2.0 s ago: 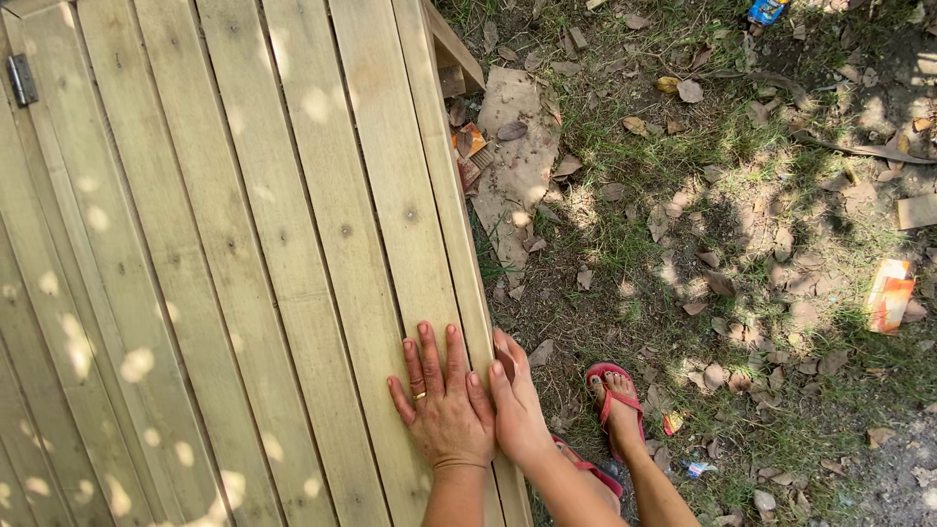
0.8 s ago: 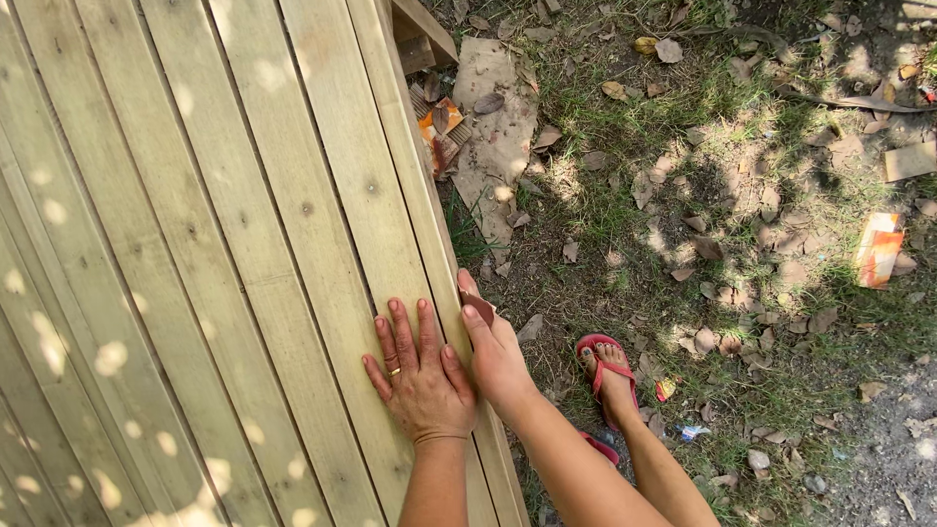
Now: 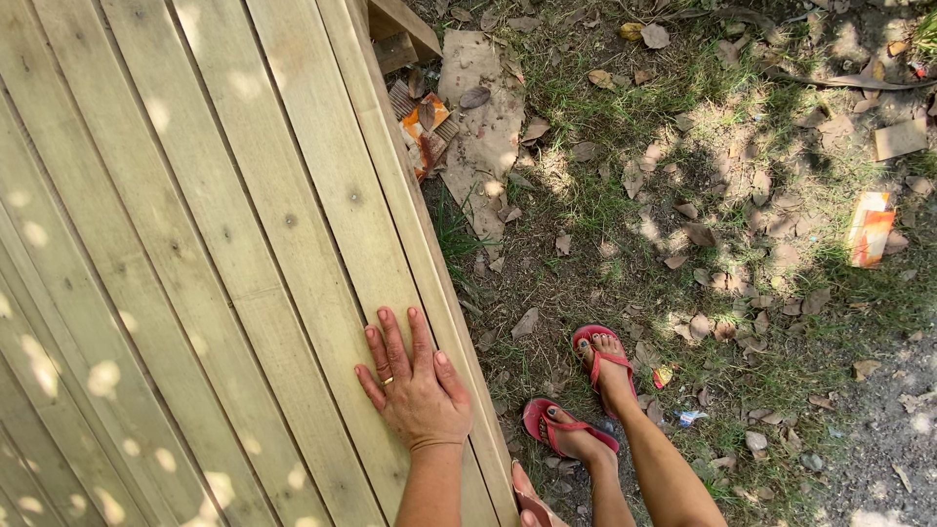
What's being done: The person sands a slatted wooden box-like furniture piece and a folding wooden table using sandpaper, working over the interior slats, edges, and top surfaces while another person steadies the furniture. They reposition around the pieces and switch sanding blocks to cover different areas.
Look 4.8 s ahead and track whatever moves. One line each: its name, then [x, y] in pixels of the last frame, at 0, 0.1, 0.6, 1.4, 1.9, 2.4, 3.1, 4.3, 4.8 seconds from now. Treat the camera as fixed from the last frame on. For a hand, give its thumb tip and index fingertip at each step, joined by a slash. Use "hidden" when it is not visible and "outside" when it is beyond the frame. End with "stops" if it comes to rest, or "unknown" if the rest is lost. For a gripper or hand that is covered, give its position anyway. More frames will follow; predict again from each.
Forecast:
reddish-brown sandpaper with printed beige backing: [533, 509] [522, 477] [506, 422] [495, 398] [493, 367] [397, 89] [454, 255] [417, 156] outside
left hand: [438, 338]/[409, 288] [438, 338]/[409, 288] [439, 339]/[411, 291] [444, 345]/[417, 298] [448, 349]/[420, 302] [457, 341]/[432, 295] [321, 7]/outside [349, 97]/[325, 11] [347, 82]/[324, 3]
right hand: [562, 325]/[549, 283] [562, 323]/[551, 283] [564, 331]/[549, 287] [480, 347]/[517, 269] [466, 336]/[459, 300] [380, 84]/[380, 65] [476, 98]/[484, 112] [443, 15]/[446, 22] outside

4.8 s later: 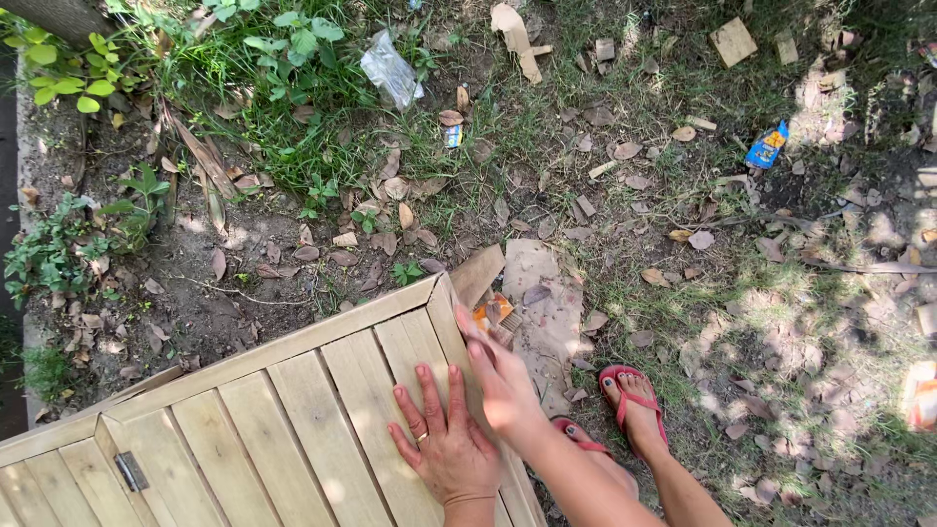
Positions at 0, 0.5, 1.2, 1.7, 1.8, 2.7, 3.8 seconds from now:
reddish-brown sandpaper with printed beige backing: [480, 344] [475, 334] [480, 351] [475, 313] [466, 293] [488, 362] [463, 304]
right hand: [460, 323]/[444, 296] [453, 297]/[435, 271] [460, 320]/[450, 289] [456, 302]/[443, 276] [456, 296]/[442, 271] [459, 320]/[447, 288] [460, 318]/[450, 286]

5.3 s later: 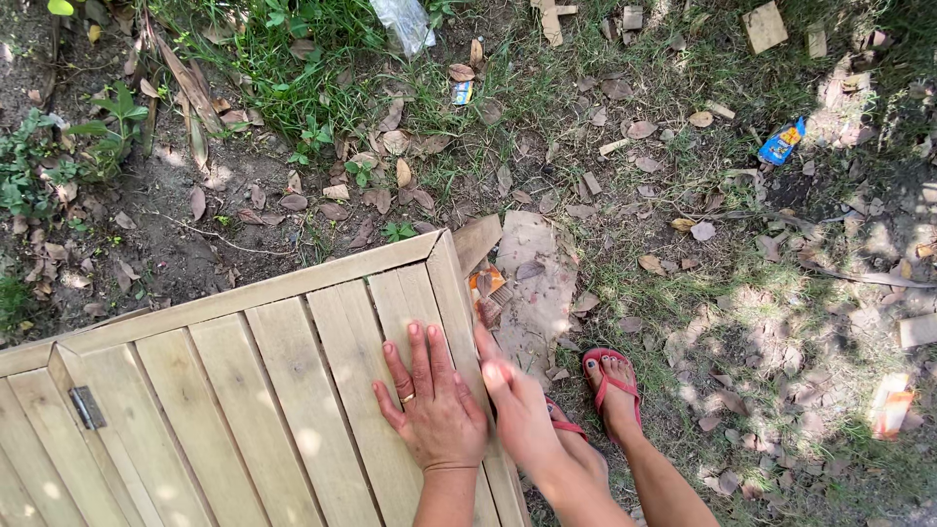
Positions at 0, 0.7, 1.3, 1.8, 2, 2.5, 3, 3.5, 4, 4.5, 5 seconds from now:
reddish-brown sandpaper with printed beige backing: [490, 366] [504, 390] [479, 307] [462, 279] [460, 268] [482, 320] [496, 412] [498, 403] [507, 421] [512, 427] [504, 387]
right hand: [481, 356]/[472, 320] [478, 348]/[467, 325] [467, 302]/[460, 273] [454, 281]/[450, 241] [451, 268]/[447, 229] [473, 319]/[466, 287] [473, 402]/[483, 340] [469, 362]/[462, 312] [495, 383]/[480, 339] [526, 351]/[530, 321] [488, 355]/[470, 329]

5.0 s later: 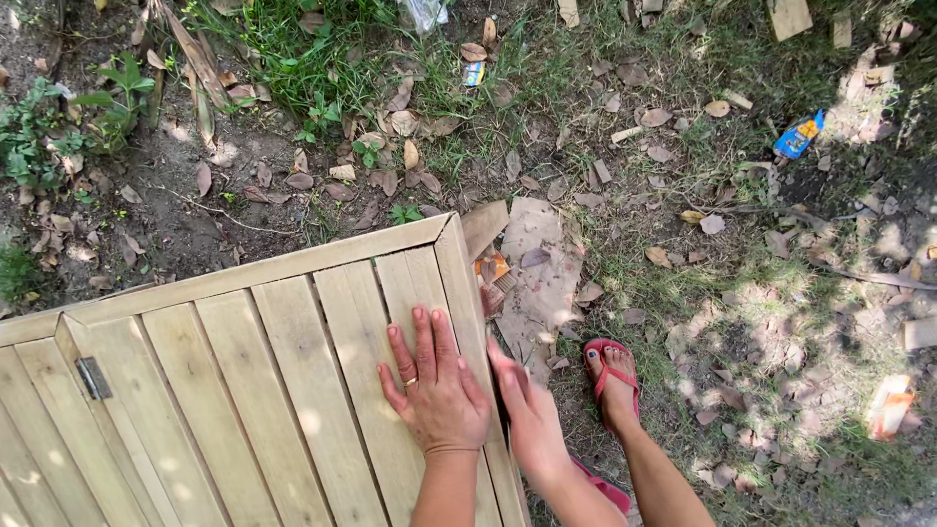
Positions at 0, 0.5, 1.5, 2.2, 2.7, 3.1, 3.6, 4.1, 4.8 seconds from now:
reddish-brown sandpaper with printed beige backing: [507, 373] [508, 383] hidden hidden hidden hidden hidden hidden outside
left hand: [460, 356]/[436, 304] [461, 352]/[437, 299] outside unknown
right hand: [492, 341]/[475, 315] [488, 352]/[476, 315] outside unknown

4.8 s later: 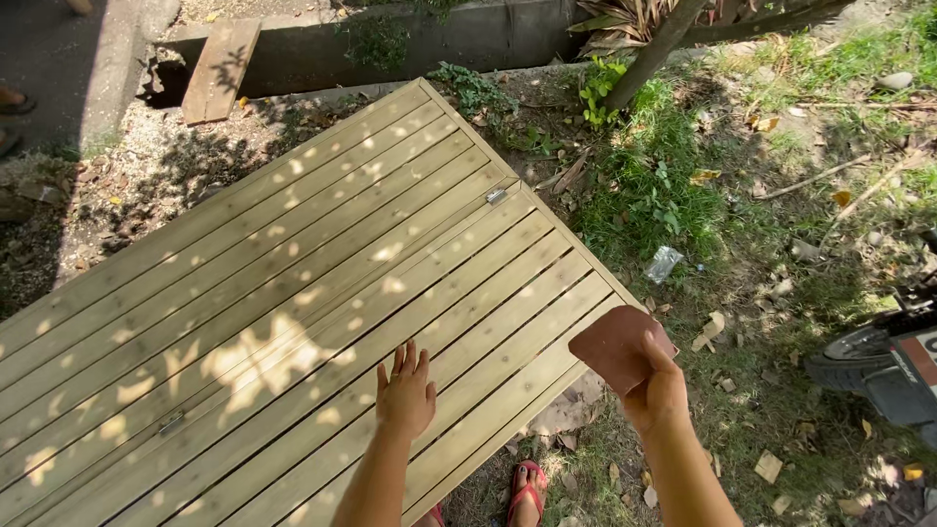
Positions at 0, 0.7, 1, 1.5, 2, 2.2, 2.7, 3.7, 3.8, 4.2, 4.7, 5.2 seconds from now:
reddish-brown sandpaper with printed beige backing: [621, 346] [463, 355] [557, 272] [474, 318] [395, 349] [483, 272] [466, 374] [536, 386] [549, 382] outside [466, 473] [455, 490]
left hand: [431, 382]/[421, 349] [407, 380]/[382, 355] [403, 387]/[381, 363] [404, 395]/[382, 370] [404, 393]/[381, 370] [404, 394]/[380, 370] [405, 388]/[383, 362] outside/[290, 516] outside/[284, 526] outside/[279, 521] [390, 488]/[365, 467] [383, 496]/[364, 471]
right hand: [652, 333]/[638, 324] [447, 370]/[440, 340] [526, 285]/[524, 265] [469, 342]/[455, 322] [393, 358]/[376, 343] [479, 289]/[474, 272] [467, 382]/[445, 366] [506, 398]/[508, 370] [517, 384]/[529, 360] outside [457, 487]/[448, 461] [451, 507]/[437, 486]

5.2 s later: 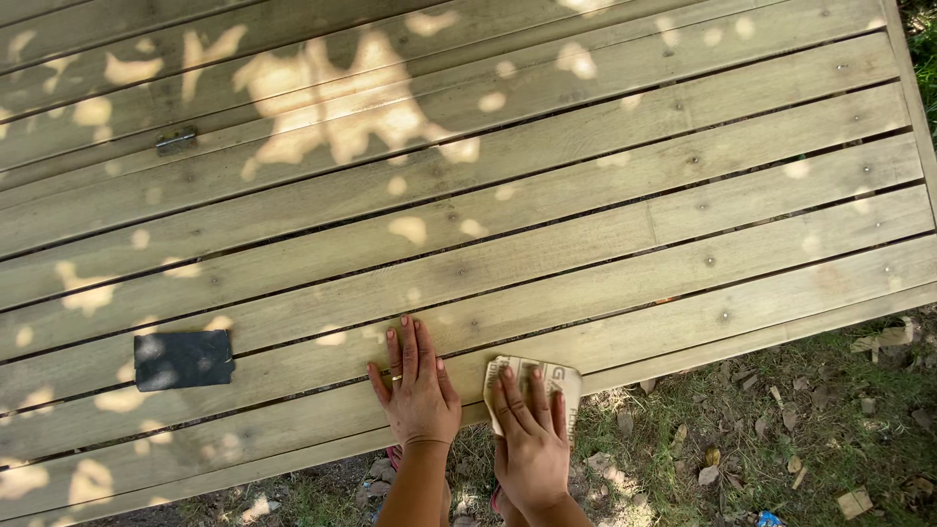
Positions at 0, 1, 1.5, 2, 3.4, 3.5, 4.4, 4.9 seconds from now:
reddish-brown sandpaper with printed beige backing: [533, 395] [809, 315] [728, 309] [684, 342] [116, 428] [106, 437] [495, 345] [406, 348]
black sandpaper sheet: [183, 359] [183, 359] [183, 359] [183, 359] [41, 328] [57, 333] [318, 289] [318, 289]
left hand: [436, 361]/[420, 321] [431, 361]/[412, 323] [431, 362]/[413, 321] [447, 358]/[430, 316] [61, 350]/[81, 338] [78, 353]/[97, 343] [211, 413]/[181, 384] [241, 400]/[217, 357]
right hand: [519, 412]/[509, 380] [750, 307]/[773, 283] [685, 323]/[687, 289] [635, 335]/[659, 303] [99, 462]/[76, 436] [97, 466]/[79, 445] [455, 352]/[476, 318] [386, 367]/[399, 338]

